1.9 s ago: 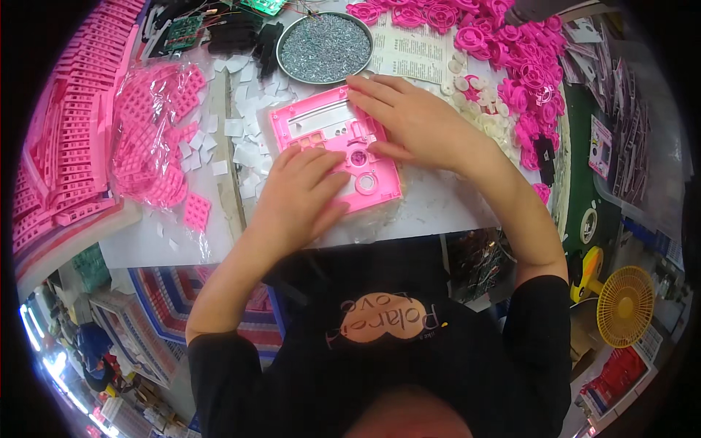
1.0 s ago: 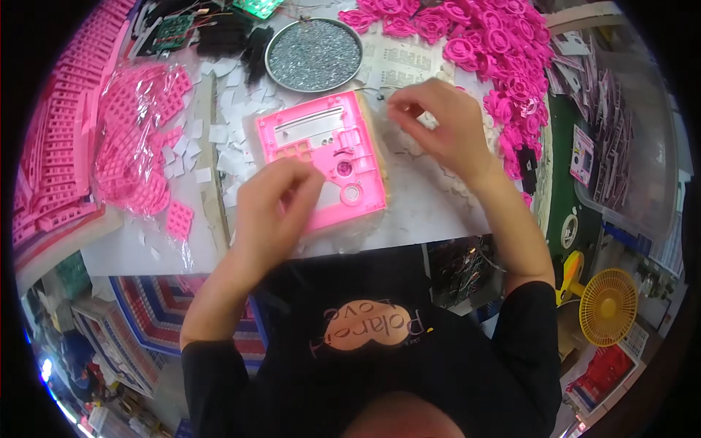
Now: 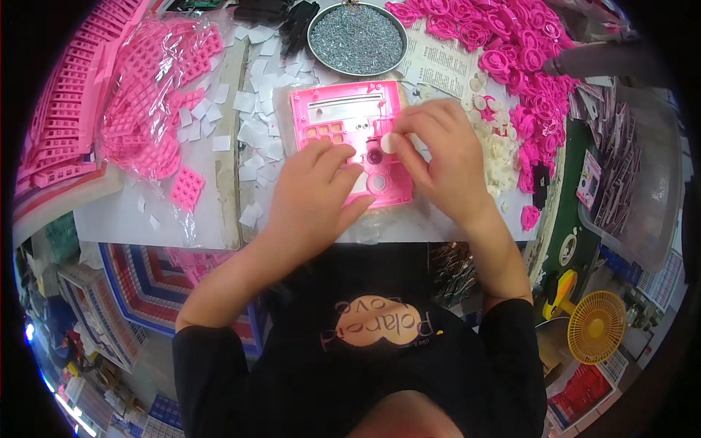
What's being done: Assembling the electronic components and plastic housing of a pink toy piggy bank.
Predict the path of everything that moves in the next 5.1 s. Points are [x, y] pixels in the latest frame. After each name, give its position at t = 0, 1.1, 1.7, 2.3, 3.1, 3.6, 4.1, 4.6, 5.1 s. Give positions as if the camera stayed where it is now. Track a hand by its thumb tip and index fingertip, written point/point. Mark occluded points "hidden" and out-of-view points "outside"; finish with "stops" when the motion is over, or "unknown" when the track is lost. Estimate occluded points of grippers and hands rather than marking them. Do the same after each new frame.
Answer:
white plastic disc: [389, 142] [377, 156] [377, 156] [377, 156] [377, 156] [377, 156] [377, 156] [377, 156] hidden
grey electric screwdriver: [608, 60] hidden [565, 53] [579, 207] [519, 153] [516, 132] [569, 113] [577, 23] [577, 23]
pink button keypad: [186, 188] [186, 188] [186, 188] [186, 188] [186, 188] [186, 188] [191, 188] [285, 168] [331, 253]
left hand: [361, 190]/[359, 166] [351, 113]/[348, 100] [371, 36]/[356, 39] [384, 189]/[387, 184] [358, 184]/[367, 168] [356, 181]/[365, 164] [196, 190]/[184, 180] [255, 168]/[270, 169] [320, 219]/[339, 203]
right hand: [399, 140]/[406, 134] [401, 136]/[409, 112] [572, 36]/outside [504, 221]/[511, 157] [405, 154]/[416, 124] [422, 147]/[424, 98] [532, 108]/[521, 62] [390, 185]/[383, 158] [358, 220]/[347, 212]

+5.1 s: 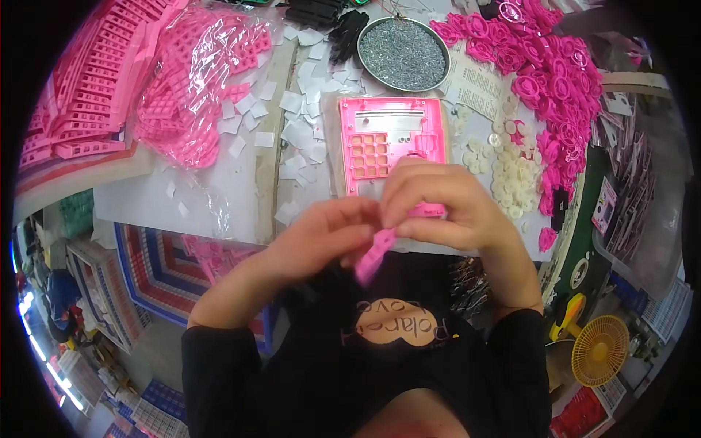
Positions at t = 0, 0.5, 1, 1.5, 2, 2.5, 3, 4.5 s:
pink button keypad: [375, 255] [370, 157] [368, 152] stops
left hand: [359, 223]/[377, 209] [290, 182]/[300, 164] [284, 106]/[287, 96] outside outside outside [344, 188]/[358, 174] [343, 177]/[354, 164]
right hand: [400, 227]/[392, 219] [376, 137]/[378, 129] [370, 232]/[362, 159] [370, 248]/[361, 172] [375, 255]/[373, 180] [370, 249]/[367, 177] [391, 219]/[390, 175] [385, 183]/[378, 169]

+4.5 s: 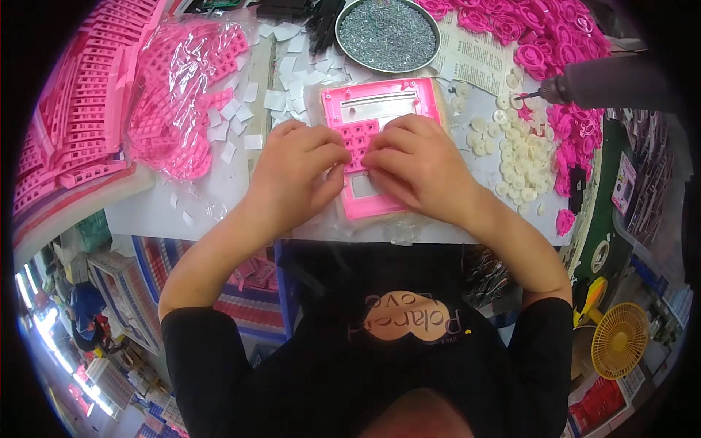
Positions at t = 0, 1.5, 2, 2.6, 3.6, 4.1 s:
left hand: [337, 172]/[345, 158] [348, 180]/[351, 166] [352, 170]/[360, 161] [340, 185]/[354, 166] [338, 177]/[349, 163] [314, 167]/[328, 149]
right hand: [381, 174]/[371, 161] [387, 170]/[381, 158] [388, 170]/[383, 157] [391, 175]/[378, 163] [393, 167]/[384, 153] [389, 184]/[370, 161]

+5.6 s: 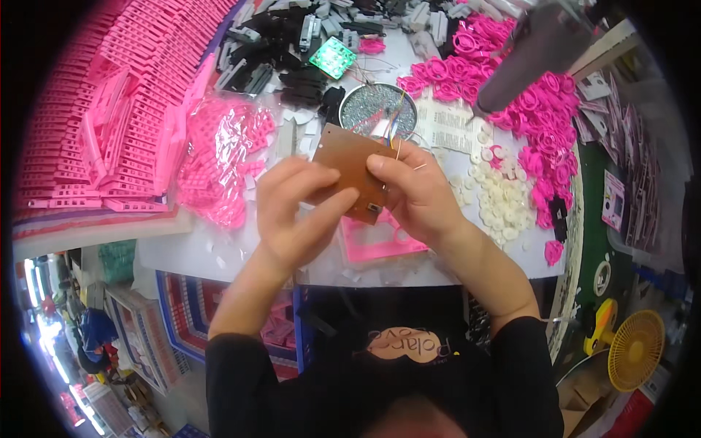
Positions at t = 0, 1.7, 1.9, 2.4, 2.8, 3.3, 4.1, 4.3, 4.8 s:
brown and green circuit board with wires: [350, 173] [312, 203] [312, 204] [313, 198] [328, 202] [321, 210] [409, 309] [402, 308] [365, 204]
left hand: [331, 190]/[335, 180] [300, 214]/[323, 194] [300, 214]/[327, 198] [291, 205]/[326, 204] [307, 205]/[332, 190] [299, 215]/[338, 193] [392, 314]/[408, 299] [393, 315]/[402, 300] [367, 295]/[368, 250]
right hand: [381, 148]/[358, 148] [396, 206]/[387, 183] [383, 216]/[375, 204] [388, 218]/[377, 214] [378, 215]/[373, 217] [361, 215]/[344, 219] [445, 325]/[437, 291] [424, 301]/[411, 253] [375, 191]/[371, 184]

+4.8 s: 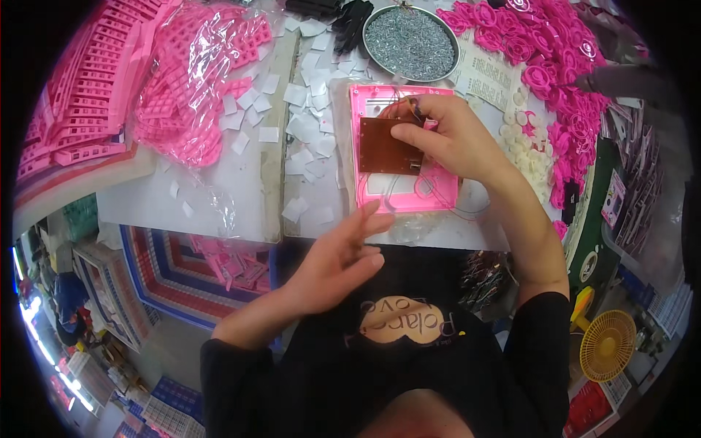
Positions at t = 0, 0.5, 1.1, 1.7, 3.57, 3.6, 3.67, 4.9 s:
grey electric screwdriver: [630, 81] [630, 81] [630, 81] [630, 81] [618, 232] [619, 232] [622, 234] [522, 110]
brown and green circuit board with wires: [391, 146] [385, 142] [378, 143] [377, 143] [385, 142] stops
left hand: [376, 259]/[378, 201] [377, 213]/[380, 169] [380, 49]/[371, 41] [414, 30]/[402, 27] [387, 185]/[403, 187] [386, 184]/[402, 186] [386, 183]/[402, 184] [371, 185]/[371, 179]
right hand: [396, 130]/[389, 120] [405, 122]/[406, 85] [384, 195]/[381, 146] [388, 190]/[380, 147] [623, 274]/[625, 202] [624, 273]/[626, 201] [624, 273]/[629, 202] [408, 116]/[423, 103]

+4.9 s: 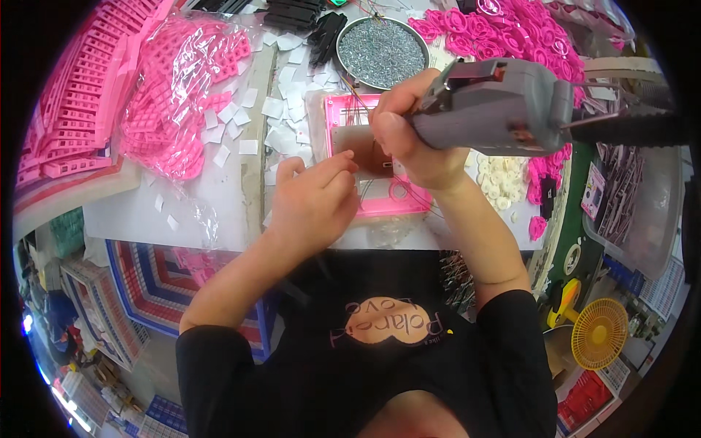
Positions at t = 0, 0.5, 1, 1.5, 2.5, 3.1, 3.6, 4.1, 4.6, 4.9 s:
grey electric screwdriver: [487, 109] [544, 167] [551, 158] [515, 165] [507, 158] [542, 188] [531, 168] [528, 112] [476, 87] [476, 57]
left hand: [347, 191]/[347, 186] [356, 179]/[361, 173] [369, 47]/[366, 40] [366, 39]/[361, 40] [329, 219]/[326, 212] [346, 200]/[344, 194] [341, 180]/[335, 178] [345, 171]/[330, 154] [350, 203]/[341, 181] [358, 215]/[360, 196]
right hand: [377, 123]/[390, 110] [452, 167]/[444, 123] [474, 164]/[479, 123] [402, 175]/[411, 143] [366, 173]/[382, 149] [410, 211]/[400, 150] [381, 181]/[374, 137] [392, 115]/[377, 79] [317, 118]/[327, 102] [330, 96]/[337, 71]

